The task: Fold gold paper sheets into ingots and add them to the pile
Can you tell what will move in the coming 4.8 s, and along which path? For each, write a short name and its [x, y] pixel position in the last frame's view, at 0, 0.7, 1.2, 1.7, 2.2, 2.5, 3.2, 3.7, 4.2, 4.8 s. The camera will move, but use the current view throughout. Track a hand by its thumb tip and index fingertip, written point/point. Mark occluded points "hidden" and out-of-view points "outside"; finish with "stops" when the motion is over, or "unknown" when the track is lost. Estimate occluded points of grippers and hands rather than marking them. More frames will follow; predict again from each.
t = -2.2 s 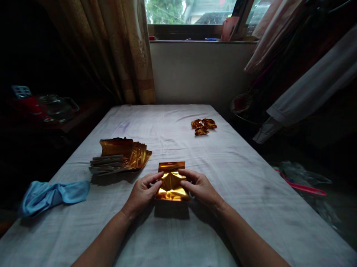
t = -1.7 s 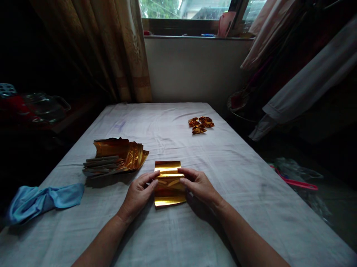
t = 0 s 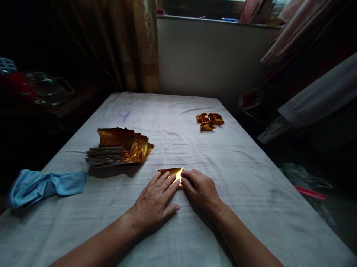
left hand: [178, 206]/[181, 181] [177, 204]/[181, 181] [177, 204]/[181, 181] [177, 204]/[181, 181] [177, 204]/[181, 180] [177, 204]/[181, 181] [166, 199]/[174, 187] [166, 199]/[174, 188] [166, 199]/[174, 188] [176, 206]/[178, 190]
right hand: [183, 179]/[180, 176] [184, 178]/[180, 177] [184, 178]/[180, 177] [184, 178]/[180, 176] [184, 178]/[180, 176] [184, 178]/[181, 178] [178, 184]/[182, 179] [187, 182]/[180, 176] [182, 202]/[176, 180] [182, 207]/[177, 186]

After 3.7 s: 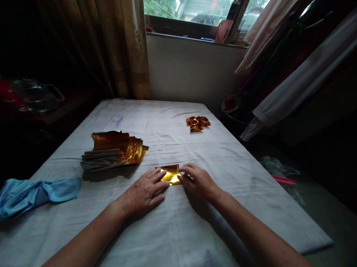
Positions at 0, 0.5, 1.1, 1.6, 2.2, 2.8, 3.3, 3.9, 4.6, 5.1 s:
left hand: [163, 196]/[170, 185] [163, 196]/[171, 185] [173, 201]/[174, 186] [163, 198]/[163, 188] [160, 199]/[160, 189] [162, 194]/[161, 189] [174, 194]/[173, 175] [163, 185]/[170, 176] [173, 201]/[177, 186] [163, 184]/[162, 187]
right hand: [182, 178]/[175, 173] [178, 197]/[171, 178] [179, 201]/[173, 183] [180, 200]/[173, 184] [170, 206]/[164, 187] [182, 201]/[177, 186] [182, 200]/[176, 186] [171, 202]/[166, 185] [183, 196]/[179, 184] [180, 185]/[178, 184]

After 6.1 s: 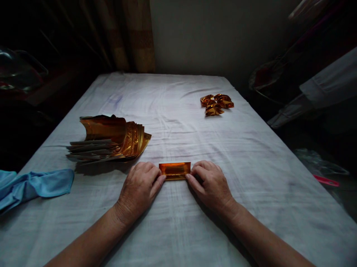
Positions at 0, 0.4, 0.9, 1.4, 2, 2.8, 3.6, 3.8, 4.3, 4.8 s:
left hand: [163, 175]/[158, 180] [163, 174]/[158, 178] [162, 174]/[158, 178] [165, 178]/[168, 178] [180, 197]/[179, 178] [164, 199]/[167, 180] [164, 199]/[167, 181] [176, 199]/[174, 180] [169, 202]/[171, 180] [163, 187]/[166, 183]
right hand: [188, 174]/[192, 179] [188, 173]/[192, 178] [188, 172]/[193, 178] [187, 173]/[188, 174] [188, 172]/[188, 173] [176, 191]/[171, 175] [186, 191]/[188, 171] [186, 192]/[188, 171] [189, 191]/[188, 171] [188, 189]/[187, 172]

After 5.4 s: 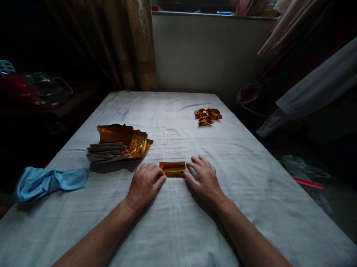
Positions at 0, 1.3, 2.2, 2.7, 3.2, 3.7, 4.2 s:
gold foil paper sheet: [172, 169] [173, 169] [169, 165] [170, 174] stops
left hand: [164, 176]/[162, 179] [159, 173]/[159, 171] [158, 166]/[156, 168] [160, 168]/[156, 158] [162, 169]/[157, 156] [161, 171]/[158, 157] [162, 167]/[157, 156]
right hand: [187, 172]/[186, 165] [188, 174]/[186, 173] [188, 170]/[184, 161] [187, 170]/[184, 158] stops

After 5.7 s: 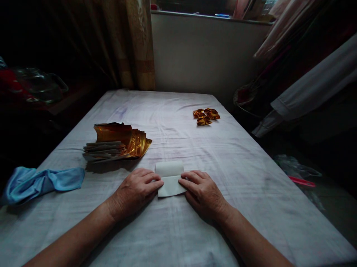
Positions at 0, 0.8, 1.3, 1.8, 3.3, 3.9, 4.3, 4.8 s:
gold foil paper sheet: [170, 179] [171, 174] [171, 172] [172, 171] [172, 169] stops
left hand: [157, 188]/[165, 185] [161, 175]/[157, 180] [160, 172]/[159, 173] [166, 187]/[171, 178] [164, 188]/[171, 177] [160, 188]/[166, 176] stops
right hand: [187, 189]/[177, 182] [184, 176]/[183, 180] [184, 174]/[184, 178] [184, 174]/[185, 179] [185, 173]/[184, 169] [178, 177]/[173, 175] stops

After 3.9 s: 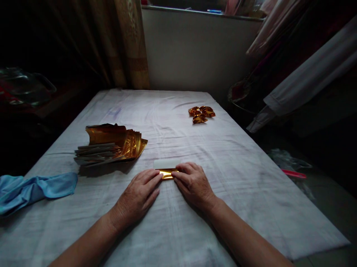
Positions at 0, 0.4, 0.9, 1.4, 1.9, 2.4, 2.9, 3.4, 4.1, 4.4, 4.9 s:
left hand: [157, 189]/[164, 176] [157, 189]/[163, 175] [157, 188]/[164, 176] [158, 188]/[167, 179] [160, 188]/[167, 179] [161, 190]/[167, 180] [172, 194]/[172, 180] [160, 196]/[162, 181] [158, 196]/[160, 181] [158, 196]/[159, 180] [157, 186]/[158, 182]
right hand: [175, 177]/[170, 175] [175, 177]/[170, 174] [175, 177]/[170, 174] [175, 177]/[170, 173] [170, 185]/[166, 179] [179, 187]/[174, 178] [185, 185]/[179, 176] [184, 185]/[179, 177] [171, 195]/[167, 177] [162, 197]/[159, 178] [186, 184]/[184, 171]

